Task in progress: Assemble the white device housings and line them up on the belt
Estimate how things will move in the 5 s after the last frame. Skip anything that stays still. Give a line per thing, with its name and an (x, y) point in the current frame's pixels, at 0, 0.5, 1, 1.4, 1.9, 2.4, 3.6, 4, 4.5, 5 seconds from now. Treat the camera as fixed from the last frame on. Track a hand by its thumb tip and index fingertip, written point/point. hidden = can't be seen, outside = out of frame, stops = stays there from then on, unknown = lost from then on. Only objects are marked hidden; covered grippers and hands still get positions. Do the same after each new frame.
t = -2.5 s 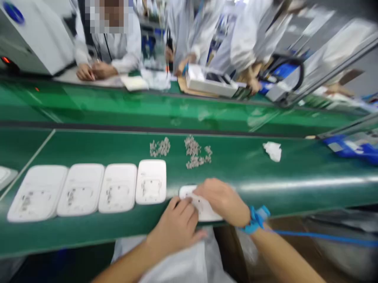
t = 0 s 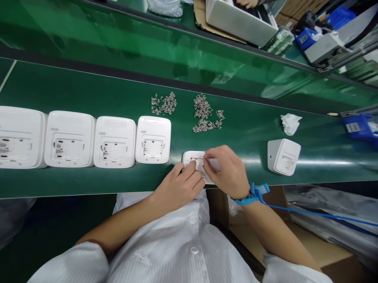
white device housing: (154, 140) (154, 140) (154, 140) (154, 140) (153, 155) (145, 162) (124, 152) stops
white device housing: (198, 167) (197, 165) (192, 159) (198, 162) hidden hidden (172, 154) (168, 154) (162, 149) (160, 149)
small metal contact: hidden hidden hidden hidden hidden hidden hidden hidden (197, 135) (208, 154)
left hand: (197, 181)/(196, 181) (196, 178)/(195, 180) (197, 179)/(198, 171) (189, 183)/(183, 167) (175, 183)/(161, 162) (166, 182)/(156, 168) (144, 166)/(133, 162) (184, 179)/(178, 164) (184, 161)/(187, 146) (200, 158)/(209, 154)
right hand: (208, 158)/(203, 156) (199, 157)/(198, 144) (193, 154)/(195, 146) (191, 173)/(198, 167) unknown

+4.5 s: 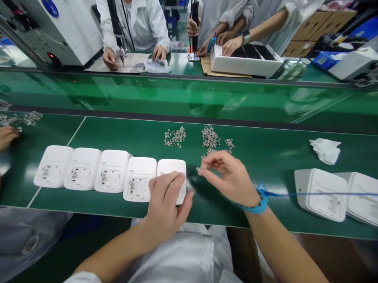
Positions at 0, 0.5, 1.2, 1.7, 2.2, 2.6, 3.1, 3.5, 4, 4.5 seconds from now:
white device housing: (322, 194) (322, 194) (322, 194) (314, 183) (262, 192) (256, 197) (253, 196) stops
small metal contact: (199, 170) (206, 190) (205, 183) hidden hidden hidden hidden hidden hidden hidden
left hand: (188, 194)/(188, 180) (199, 193)/(206, 190) (196, 196)/(204, 196) (208, 184)/(209, 192) (259, 229)/(261, 203) (262, 237)/(255, 205) (265, 226)/(254, 209) (267, 222)/(255, 212) (268, 222)/(261, 209) (267, 218)/(263, 205)
right hand: (202, 171)/(204, 163) (213, 192)/(210, 186) (218, 186)/(206, 178) (298, 188)/(289, 184) (272, 188)/(268, 185) (261, 187)/(256, 188) (259, 189)/(251, 187) (262, 189)/(255, 184) (263, 188)/(257, 181) (265, 191)/(258, 183)

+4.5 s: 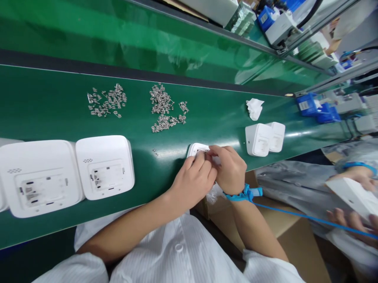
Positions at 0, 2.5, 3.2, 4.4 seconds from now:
white device housing: (202, 157) hidden (148, 154) (153, 152)
white device housing: (258, 140) (258, 140) (239, 136) (209, 162)
right hand: (211, 154)/(207, 148) (236, 121)/(231, 124) (246, 126)/(240, 126) (223, 153)/(223, 151)

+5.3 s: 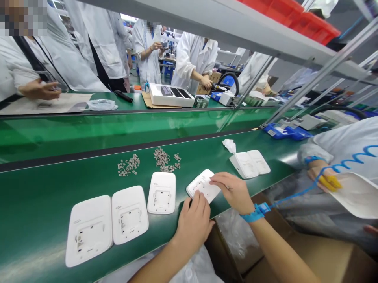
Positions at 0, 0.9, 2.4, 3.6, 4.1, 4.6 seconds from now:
white device housing: (90, 230) (90, 230) (90, 230) (94, 228) (98, 224) (35, 250)
white device housing: (130, 214) (130, 214) (130, 214) (132, 213) (136, 215) (86, 237)
white device housing: (162, 193) (162, 193) (162, 193) (163, 194) (167, 200) (126, 216)
white device housing: (204, 186) (198, 195) (198, 193) (196, 195) (200, 197) (160, 205)
left hand: (213, 219)/(206, 199) (207, 214)/(203, 201) (206, 216)/(204, 204) (131, 253)/(125, 231) (137, 243)/(127, 226) (67, 268)/(68, 257)
right hand: (215, 180)/(210, 181) (197, 186)/(196, 191) (199, 187)/(199, 187) (160, 230)/(165, 205) (166, 234)/(171, 212) unknown

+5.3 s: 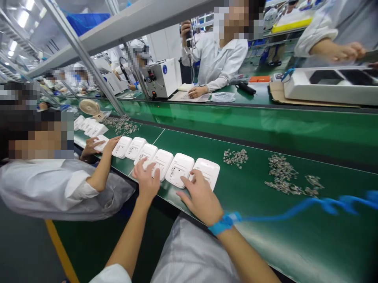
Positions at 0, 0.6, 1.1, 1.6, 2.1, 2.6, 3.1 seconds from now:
white device housing: hidden outside outside (312, 224) (296, 225) (282, 220) (282, 220)
small metal contact: hidden hidden hidden hidden hidden (251, 194) (273, 224)
left hand: (159, 171)/(159, 166) outside/(324, 262) outside/(313, 270) (304, 280)/(282, 239) outside/(290, 235) (256, 209)/(257, 196) (276, 230)/(277, 229)

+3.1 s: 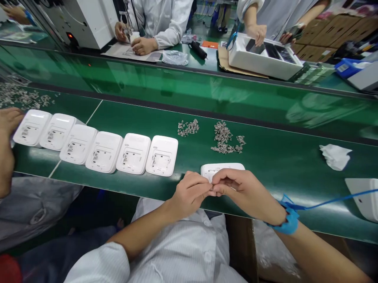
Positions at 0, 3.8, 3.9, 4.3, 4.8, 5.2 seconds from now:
white device housing: (223, 175) (221, 183) (219, 183) (202, 178) (202, 178) (196, 174)
left hand: (213, 192)/(214, 191) (234, 212)/(213, 196) (233, 217)/(215, 200) (220, 215)/(213, 199) (216, 211)/(213, 197) (206, 205)/(206, 193)

